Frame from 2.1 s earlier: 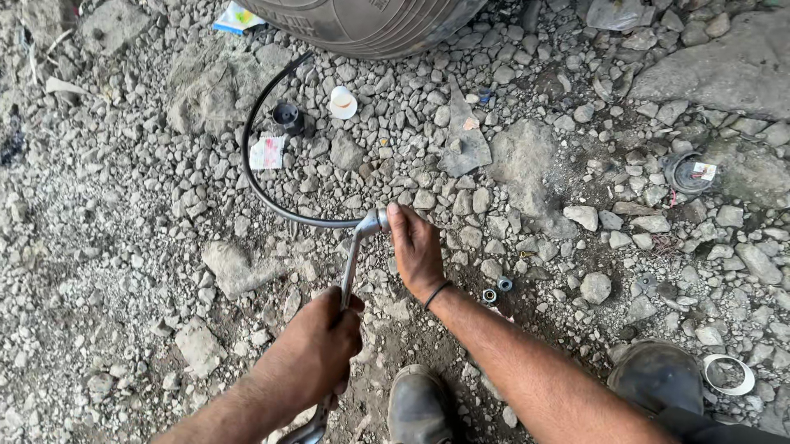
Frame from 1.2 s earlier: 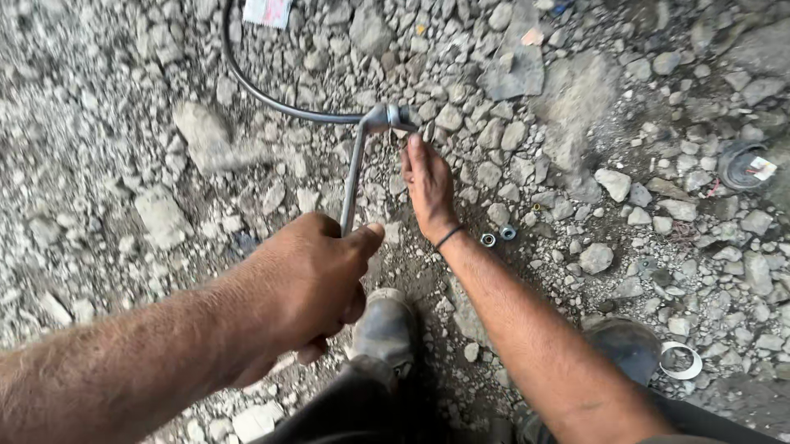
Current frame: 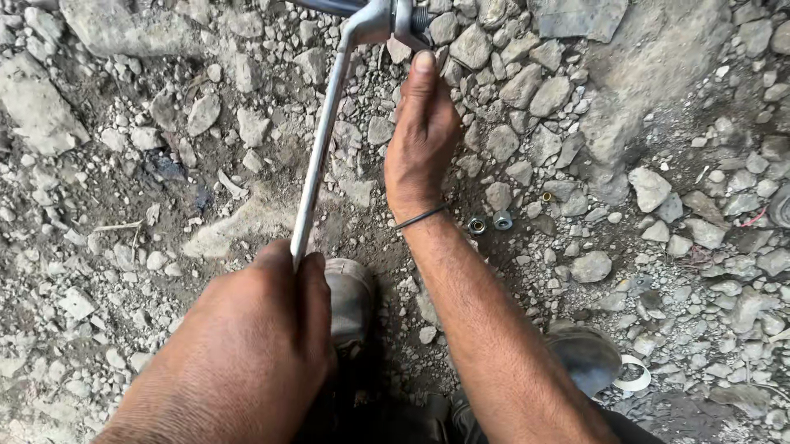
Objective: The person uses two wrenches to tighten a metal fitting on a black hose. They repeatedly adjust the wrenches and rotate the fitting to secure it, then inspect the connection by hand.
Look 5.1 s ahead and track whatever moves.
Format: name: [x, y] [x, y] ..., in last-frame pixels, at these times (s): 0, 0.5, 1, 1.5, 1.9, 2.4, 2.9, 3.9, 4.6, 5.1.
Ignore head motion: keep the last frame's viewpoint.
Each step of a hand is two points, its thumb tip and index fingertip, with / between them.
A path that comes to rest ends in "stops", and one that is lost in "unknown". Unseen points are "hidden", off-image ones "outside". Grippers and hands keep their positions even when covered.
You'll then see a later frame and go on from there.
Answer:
black hose with metal nut: [323, 4] outside outside outside outside outside hidden outside outside outside
larger silver ring wrench: [304, 228] [341, 174] [340, 150] [246, 266] [260, 246] [277, 222] [294, 199] [308, 217] [314, 213] [316, 187]
smaller silver ring wrench: [417, 44] [424, 74] [439, 143] hidden [377, 133] hidden hidden hidden hidden hidden
threaded metal hex fitting: [415, 20] [420, 11] outside [328, 107] [339, 153] [362, 125] [340, 94] outside hidden hidden
left hand: [319, 270]/[307, 301] [344, 229]/[334, 234] [311, 180]/[348, 233] [197, 104]/[260, 67] [223, 113]/[263, 121] [250, 97]/[285, 96] [169, 74]/[208, 12] [142, 126]/[61, 83] unknown
right hand: [430, 72]/[401, 100] [443, 13]/[417, 83] [468, 43]/[419, 64] [541, 111]/[466, 144] [448, 54]/[423, 99] [414, 68]/[354, 80] [281, 190]/[278, 151] [271, 212]/[269, 217] [287, 228]/[286, 193] [294, 225]/[302, 195]

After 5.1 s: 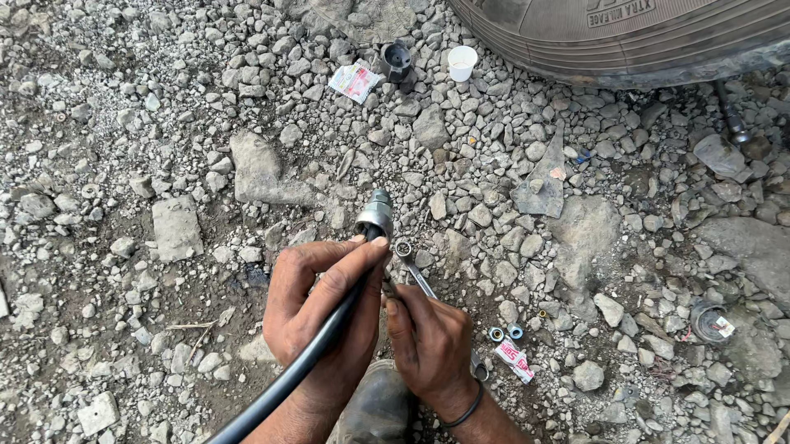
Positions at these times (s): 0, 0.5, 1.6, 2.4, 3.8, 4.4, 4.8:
black hose with metal nut: [290, 379] [291, 360] [123, 286] [116, 188] [318, 346] [288, 172] [271, 190]
larger silver ring wrench: [393, 294] [388, 294] [424, 331] stops
smaller silver ring wrench: [430, 294] [430, 294] [430, 294] [430, 294] [430, 294] [430, 294] [460, 285]
threaded metal hex fitting: [380, 200] [389, 199] [437, 266] hidden hidden [405, 320] [413, 299]
left hand: [383, 259]/[375, 241] [379, 262]/[369, 244] [403, 280]/[401, 264] [417, 298]/[405, 294] [258, 260]/[283, 295] [379, 303]/[371, 293] [386, 306]/[378, 298]
right hand: [393, 298]/[390, 291] [388, 298]/[382, 293] [462, 268]/[424, 251] [447, 307]/[427, 296] [332, 386]/[335, 350] [382, 330]/[389, 310] [424, 296]/[434, 289]

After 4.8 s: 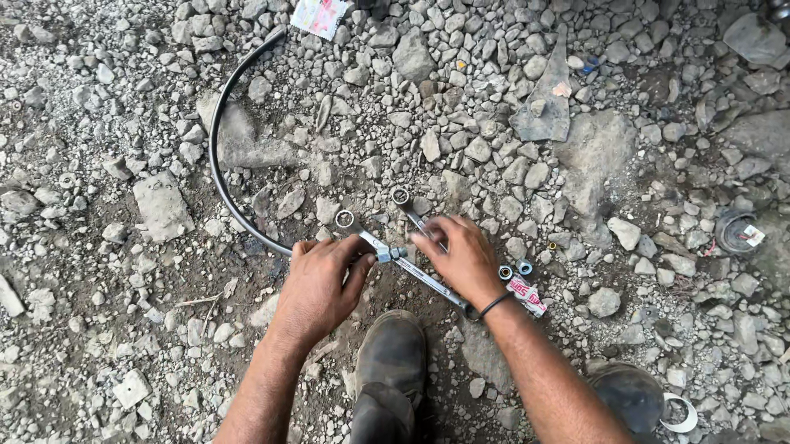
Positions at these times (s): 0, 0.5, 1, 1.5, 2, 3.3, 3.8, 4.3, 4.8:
black hose with metal nut: [214, 154] [188, 179] [178, 187] [165, 184] [151, 190] [154, 207] [218, 188] [175, 193] [123, 226]
larger silver ring wrench: [413, 269] [413, 269] [413, 269] [408, 265] [391, 245] [375, 271] [386, 267] hidden hidden
threaded metal hex fitting: [399, 252] [382, 228] [376, 222] [357, 208] [348, 191] [392, 223] [429, 206] [408, 237] [337, 214]
left hand: [370, 263]/[362, 255] [356, 241]/[352, 233] [348, 237]/[344, 228] [330, 226]/[328, 220] [319, 215]/[318, 209] [349, 241]/[342, 229] [315, 258]/[318, 262] [365, 238]/[405, 224] [292, 213]/[335, 192]
right hand: [416, 243]/[427, 234] [438, 246]/[445, 238] [438, 233]/[451, 224] [407, 268]/[413, 262] [407, 255]/[404, 265] [392, 269]/[370, 272] [396, 260]/[374, 261] [419, 238]/[412, 233] [449, 238]/[456, 224]

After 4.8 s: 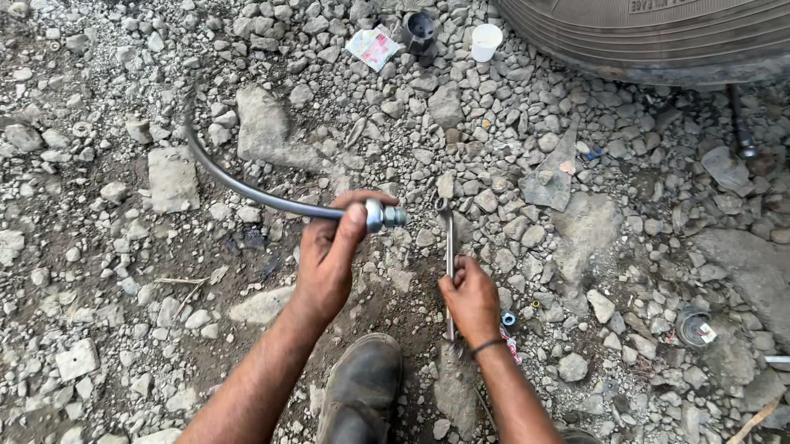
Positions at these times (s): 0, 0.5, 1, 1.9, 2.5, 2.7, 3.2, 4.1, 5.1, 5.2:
black hose with metal nut: [212, 169] [160, 154] [135, 157] [151, 140] [168, 64] [235, 33] [112, 48] [170, 168] [141, 242] [147, 231]
larger silver ring wrench: hidden hidden hidden [324, 219] [359, 180] [374, 193] [301, 238] [328, 229] [314, 295] [323, 286]
smaller silver ring wrench: [451, 274] [413, 262] [397, 282] [387, 262] [380, 227] [385, 198] [402, 180] [383, 166] [428, 239] [426, 234]
threaded metal hex fitting: [395, 217] [354, 161] [354, 159] [330, 133] [324, 97] [364, 141] [383, 177] [384, 158] [414, 244] [408, 249]
left hand: [363, 203]/[394, 198] [311, 162]/[351, 156] [311, 159]/[350, 149] [293, 115]/[311, 156] [290, 89]/[328, 119] [325, 125]/[340, 150] [326, 150]/[335, 177] [345, 120]/[343, 164] [385, 219]/[382, 241] [381, 222]/[373, 252]
right hand: [449, 276]/[457, 266] [418, 269]/[419, 230] [409, 293]/[416, 238] [381, 282]/[397, 263] [364, 281]/[372, 261] [365, 235]/[377, 212] [397, 188]/[417, 160] [365, 263]/[348, 252] [435, 240]/[433, 239] [443, 233]/[431, 228]

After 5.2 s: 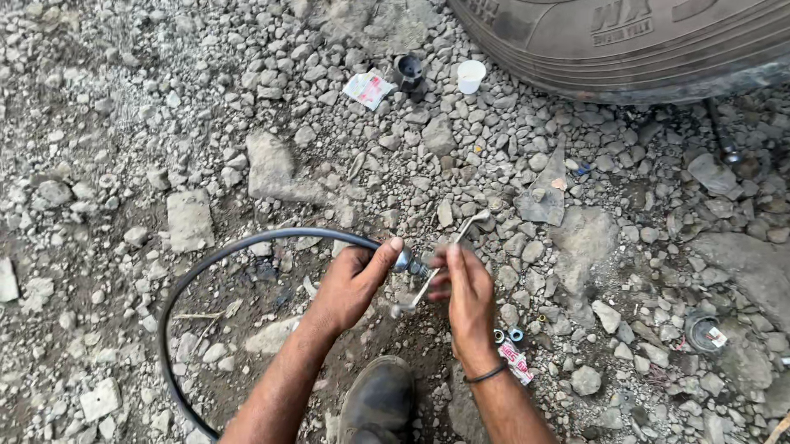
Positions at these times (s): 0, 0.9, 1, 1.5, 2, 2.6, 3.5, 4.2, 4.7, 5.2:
black hose with metal nut: [197, 269] [131, 250] [170, 235] [220, 106] [247, 180] [160, 189] [33, 211] [90, 169] [87, 201] [124, 200]
larger silver ring wrench: [352, 286] [398, 299] [416, 303] hidden hidden hidden [459, 247] [515, 280] [606, 301] [436, 259]
threaded metal hex fitting: [420, 268] [389, 241] [392, 240] [409, 234] [427, 227] [398, 157] [361, 150] [396, 153] [379, 175] [383, 221]
left hand: [393, 244]/[389, 275] [356, 226]/[354, 218] [388, 225]/[379, 223] [408, 214]/[405, 205] [380, 250]/[371, 261] [363, 205]/[350, 217] [336, 200]/[309, 210] [352, 197]/[322, 203] [342, 215]/[315, 222] [341, 252]/[322, 250]
right hand: [449, 250]/[439, 249] [465, 259]/[454, 250] [460, 253]/[451, 244] [451, 231]/[449, 225] [435, 232]/[439, 222] [418, 227]/[419, 230] [472, 245]/[449, 248] [513, 274]/[473, 291] [598, 256]/[595, 274] [440, 285]/[433, 295]

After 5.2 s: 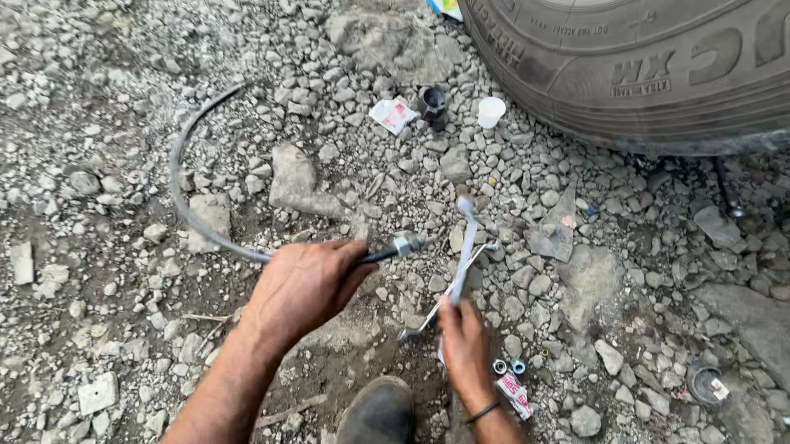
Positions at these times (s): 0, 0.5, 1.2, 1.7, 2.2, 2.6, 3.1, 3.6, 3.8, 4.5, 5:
black hose with metal nut: [179, 203] [333, 158] [346, 186] [353, 183] [354, 180] [357, 185] [360, 187] [369, 183] [371, 187] [389, 197] [384, 196]
larger silver ring wrench: [459, 281] [429, 277] [446, 273] stops
threaded metal hex fitting: [416, 243] [425, 319] [411, 323] [411, 315] [410, 317] [411, 318] [412, 319] [446, 313] [418, 319] [424, 329] hidden
left hand: [373, 269]/[354, 265] [386, 294]/[393, 277] [391, 310]/[401, 317] [389, 304]/[397, 307] [391, 302]/[398, 306] [392, 300]/[399, 307] [392, 303]/[401, 308] [383, 296]/[391, 302] [388, 301]/[395, 310] [381, 290]/[391, 300] [387, 290]/[392, 295]
right hand: [458, 306]/[449, 313] [424, 309]/[417, 326] [418, 312]/[406, 342] [413, 318]/[413, 313] [421, 314]/[411, 320] [419, 314]/[411, 317] [412, 318]/[412, 311] [446, 317]/[445, 305] [417, 324]/[421, 309] [408, 328]/[416, 317] [415, 326]/[424, 320]

